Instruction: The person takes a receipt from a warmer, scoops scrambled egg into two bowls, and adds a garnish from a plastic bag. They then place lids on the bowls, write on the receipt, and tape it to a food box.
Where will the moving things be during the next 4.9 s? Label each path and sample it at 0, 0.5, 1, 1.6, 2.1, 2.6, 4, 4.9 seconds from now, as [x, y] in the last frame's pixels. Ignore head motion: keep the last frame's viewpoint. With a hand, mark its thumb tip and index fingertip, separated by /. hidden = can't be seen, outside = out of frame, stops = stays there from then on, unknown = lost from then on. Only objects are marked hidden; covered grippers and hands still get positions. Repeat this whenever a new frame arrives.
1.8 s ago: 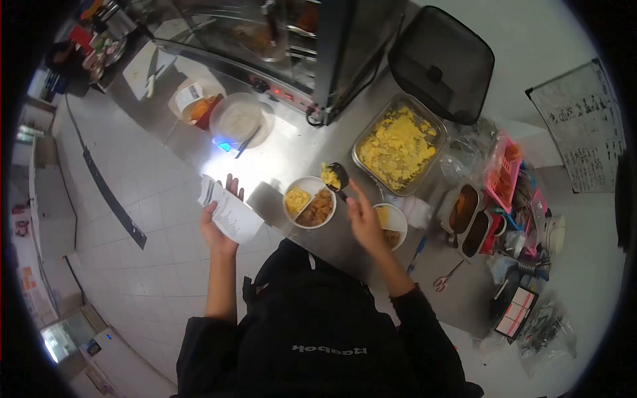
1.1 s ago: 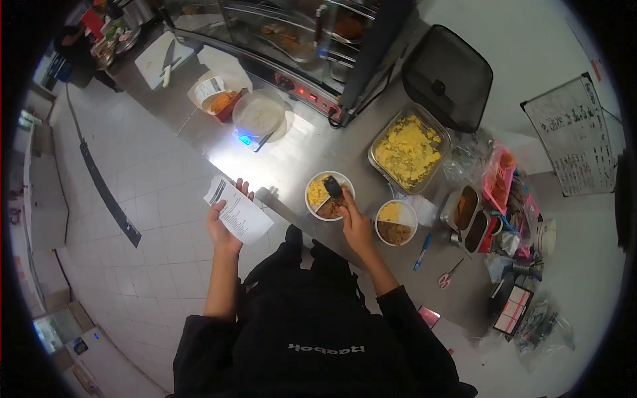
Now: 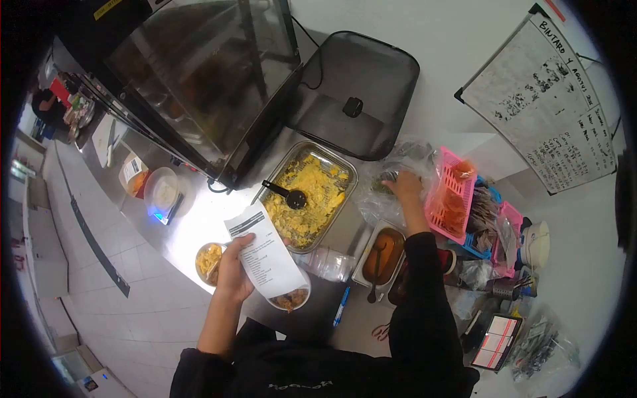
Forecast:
white printed receipt: [265, 251] [223, 270] [178, 283] [151, 287] [147, 289] [166, 288] [162, 287] [387, 357]
green garnish packet: hidden hidden [280, 283] [278, 288] [278, 288] [275, 282] [289, 284] [299, 283]
green garnish packet: hidden hidden [289, 274] [210, 268] [204, 255] [213, 253] stops
left hand: [253, 237]/[267, 228] [211, 257]/[226, 249] [165, 275]/[178, 265] [138, 278]/[152, 268] [135, 281]/[150, 271] [152, 275]/[166, 269] [146, 272]/[162, 266] [389, 352]/[399, 338]
right hand: [392, 182]/[398, 181] [407, 181]/[409, 174] [294, 275]/[292, 266] [217, 264]/[214, 261] [209, 257]/[204, 252] [278, 281]/[282, 271] [286, 295]/[284, 288] [392, 383]/[420, 362]

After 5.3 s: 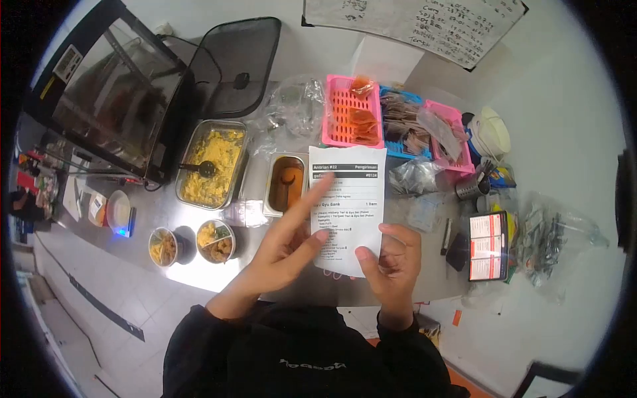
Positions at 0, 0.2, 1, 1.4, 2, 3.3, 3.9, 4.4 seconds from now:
white printed receipt: [346, 211] [355, 201] [319, 150] [319, 154] [305, 156] [305, 155] [282, 160] [184, 237]
left hand: [324, 236]/[331, 179] [336, 223]/[344, 178] [317, 172]/[307, 134] [311, 177]/[307, 135] [287, 174]/[293, 141] [285, 164]/[293, 140] [260, 170]/[269, 145] [161, 249]/[166, 229]
right hand: [358, 254]/[380, 223] [362, 242]/[375, 220] [407, 143]/[413, 140] [408, 146]/[412, 142] [411, 144]/[415, 140] [426, 122]/[426, 127] [393, 126]/[401, 129] [389, 134]/[404, 123]

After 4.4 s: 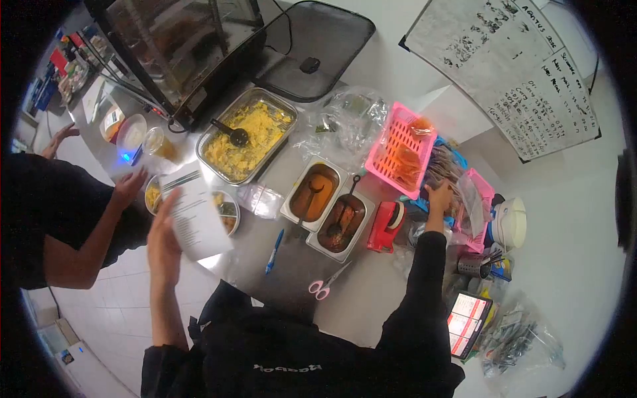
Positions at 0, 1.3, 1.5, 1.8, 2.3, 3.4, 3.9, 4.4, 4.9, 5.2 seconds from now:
white printed receipt: [196, 212] [88, 213] [84, 212] [81, 213] [82, 207] [70, 208] [67, 201] [226, 210] [417, 239] [400, 221]
left hand: [166, 217]/[178, 192] [72, 220]/[81, 204] [70, 219]/[77, 204] [67, 220]/[76, 206] [70, 213]/[78, 199] [59, 217]/[67, 197] [56, 210]/[65, 187] [178, 220]/[217, 177] [407, 239]/[412, 218] [395, 222]/[390, 201]
right hand: [427, 186]/[445, 183] [222, 199]/[235, 184] [226, 204]/[236, 188] [234, 196]/[239, 188] [206, 187]/[218, 184] [149, 180]/[146, 175] [145, 189]/[146, 183] [326, 222]/[329, 209] [492, 237]/[492, 234] [473, 228]/[472, 227]

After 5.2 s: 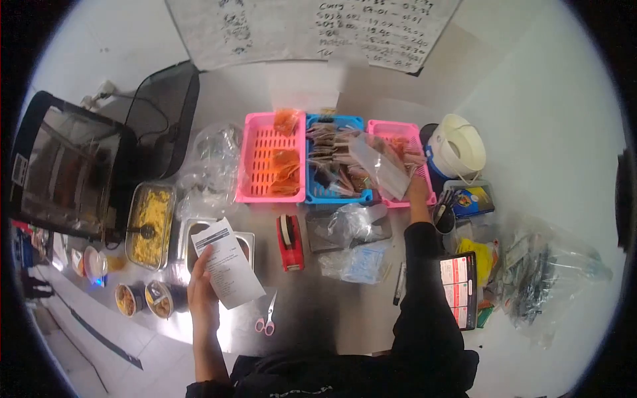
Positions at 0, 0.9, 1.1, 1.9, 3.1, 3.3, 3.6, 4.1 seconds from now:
white printed receipt: [228, 263] [175, 337] [192, 340] [207, 322] stops
blue pen: [209, 318] [209, 318] [209, 318] [213, 328] [212, 341] [216, 342] [218, 340] [213, 327]
left hand: [205, 274]/[210, 249] [165, 346]/[161, 328] [188, 348]/[180, 332] [210, 333]/[189, 311] [214, 337]/[186, 308] [213, 339]/[185, 308] [214, 342]/[185, 308] [215, 346]/[189, 316]
right hand: [412, 181]/[411, 181] [219, 324]/[215, 319] [210, 318]/[201, 314] [211, 331]/[213, 325] [209, 339]/[208, 337] [213, 342]/[211, 341] [216, 340]/[212, 337] [232, 351]/[222, 342]

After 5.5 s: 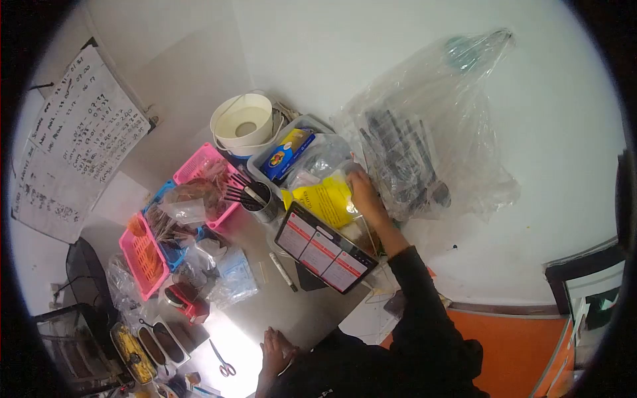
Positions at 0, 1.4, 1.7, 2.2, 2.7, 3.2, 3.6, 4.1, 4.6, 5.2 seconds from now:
stack of clear plastic lids: [326, 159] [279, 316] [266, 338] [258, 345] [208, 363] [237, 335] [269, 310] [280, 308] [284, 304] [286, 314]
clear round plastic lid: hidden [257, 281] [257, 281] [242, 276] [228, 334] [241, 354] [247, 363] stops
left hand: [297, 351]/[275, 332] [247, 329]/[249, 319] [240, 352]/[243, 343] [232, 360]/[236, 352] [193, 381]/[192, 371] [202, 377]/[194, 367] [248, 387]/[221, 370] [236, 374]/[231, 366] [226, 373]/[229, 364] [232, 396]/[229, 386]
right hand: [346, 188]/[343, 179] [273, 288]/[270, 278] [262, 268]/[261, 260] [251, 272]/[246, 265] [245, 331]/[232, 324] [225, 364]/[207, 322] [247, 386]/[217, 313] [259, 382]/[220, 323] [263, 375]/[218, 351] [263, 395]/[214, 375]

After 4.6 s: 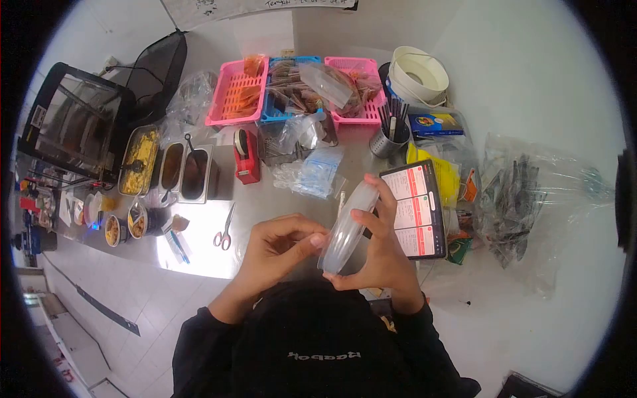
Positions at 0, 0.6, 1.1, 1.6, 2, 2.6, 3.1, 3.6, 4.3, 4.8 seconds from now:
stack of clear plastic lids: [348, 227] [328, 247] [210, 264] [163, 299] [152, 302] [191, 276] [297, 258] [335, 239] [449, 163] hidden
clear round plastic lid: hidden hidden hidden hidden hidden hidden hidden hidden [280, 239] [198, 282]
left hand: [319, 241]/[328, 234] [297, 272]/[307, 258] [211, 292]/[216, 280] [170, 327]/[172, 319] [163, 329]/[163, 321] [202, 308]/[199, 304] [294, 282]/[291, 283] [340, 273]/[339, 268] [263, 250]/[269, 251] [174, 295]/[175, 295]
right hand: [331, 271]/[351, 212] [314, 292]/[328, 233] [218, 302]/[210, 290] [172, 331]/[167, 328] [160, 335]/[153, 332] [201, 308]/[205, 307] [297, 294]/[315, 281] [361, 268]/[370, 260] [441, 180]/[445, 176] [170, 226]/[170, 221]

